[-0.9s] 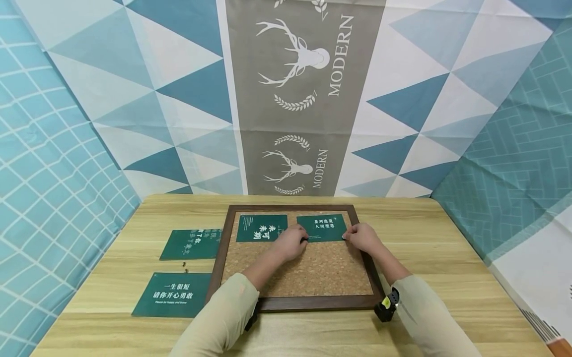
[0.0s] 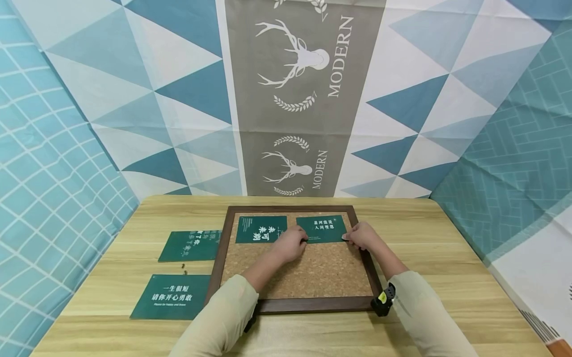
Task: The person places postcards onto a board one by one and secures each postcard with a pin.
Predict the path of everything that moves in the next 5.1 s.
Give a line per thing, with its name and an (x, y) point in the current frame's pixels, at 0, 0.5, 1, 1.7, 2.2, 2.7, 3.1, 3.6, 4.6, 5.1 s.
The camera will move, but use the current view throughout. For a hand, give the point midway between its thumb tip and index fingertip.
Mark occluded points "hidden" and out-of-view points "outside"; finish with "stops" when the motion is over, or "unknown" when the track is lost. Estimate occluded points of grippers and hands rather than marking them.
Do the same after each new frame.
left hand: (303, 243) (303, 243) (302, 243) (302, 243) (302, 243) (302, 243) (303, 243) (304, 243) (282, 229) (264, 226)
right hand: (342, 241) (343, 241) (342, 241) (345, 241) (343, 242) (344, 241) (349, 232) stops

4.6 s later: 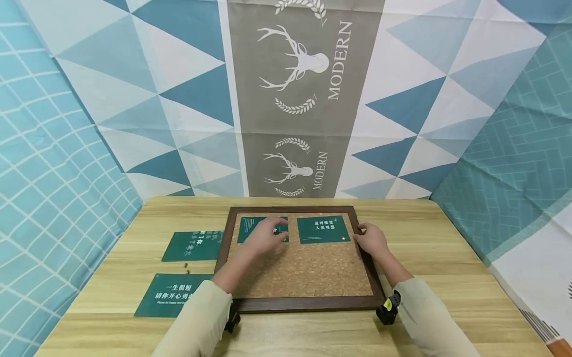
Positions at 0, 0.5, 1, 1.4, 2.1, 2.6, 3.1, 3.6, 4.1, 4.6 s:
left hand: (283, 229) (265, 226) (246, 224) (230, 224) (202, 228) (189, 233) (180, 237) (177, 240) (173, 243) (170, 244)

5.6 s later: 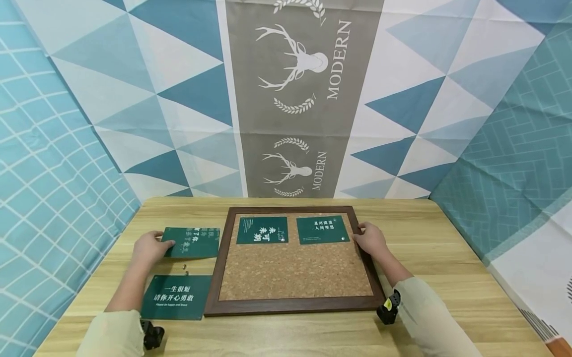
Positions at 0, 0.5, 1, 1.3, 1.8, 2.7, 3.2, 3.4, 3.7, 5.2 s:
green postcard with faded white lettering: (189, 242) (186, 241) (186, 236) (188, 234) (191, 235) (202, 238) (208, 242) (210, 243) (215, 246) (241, 255)
left hand: (157, 239) (151, 233) (150, 229) (153, 227) (155, 228) (166, 231) (173, 235) (175, 236) (181, 237) (208, 245)

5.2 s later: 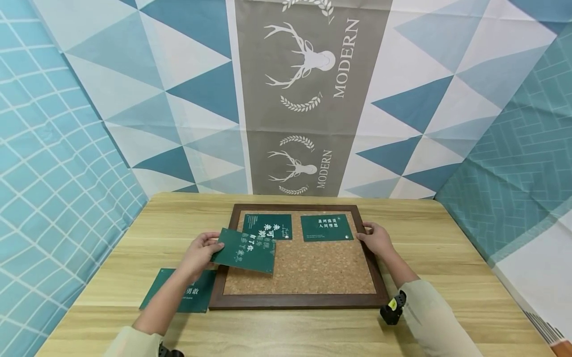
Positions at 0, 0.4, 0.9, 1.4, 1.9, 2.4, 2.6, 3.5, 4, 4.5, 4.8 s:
green postcard with faded white lettering: (246, 251) (252, 254) (261, 257) (265, 261) (266, 266) stops
left hand: (214, 240) (221, 244) (230, 248) (234, 252) (236, 258) (236, 259) (236, 258) (236, 263) (234, 263) (213, 253) (196, 252)

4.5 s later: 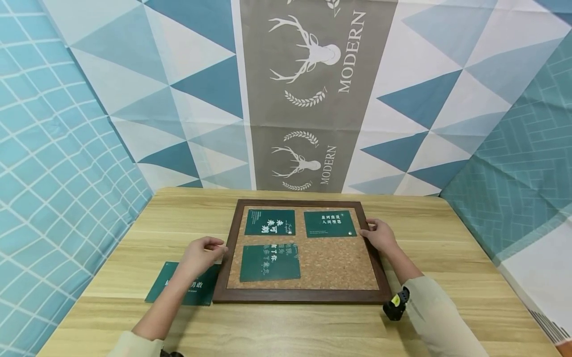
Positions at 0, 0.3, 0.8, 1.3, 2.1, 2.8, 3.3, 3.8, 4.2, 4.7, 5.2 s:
small brass pushpin: hidden hidden hidden (193, 254) (194, 255) (197, 245) (210, 242) (212, 238) (221, 240) (235, 243) (242, 245)
left hand: (217, 248) (200, 247) (190, 250) (192, 256) (185, 258) (189, 249) (201, 243) (205, 238) (213, 240) (227, 244) (236, 247)
right hand: (361, 227) (361, 227) (361, 227) (361, 227) (361, 227) (360, 226) (349, 220) (323, 224) (299, 238) (277, 259) (275, 263)

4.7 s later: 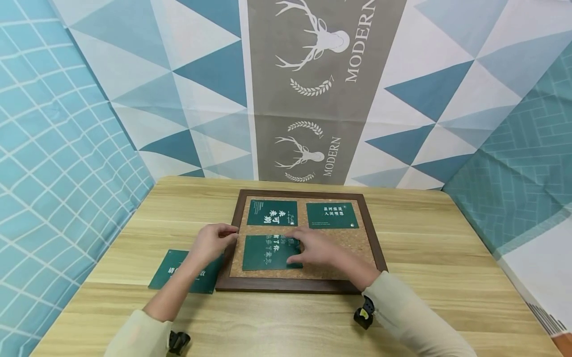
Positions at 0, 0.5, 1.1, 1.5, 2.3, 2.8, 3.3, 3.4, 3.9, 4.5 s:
small brass pushpin: (238, 234) (245, 236) (247, 247) (252, 257) (252, 262) stops
left hand: (230, 234) (239, 238) (240, 248) (245, 259) (246, 265) stops

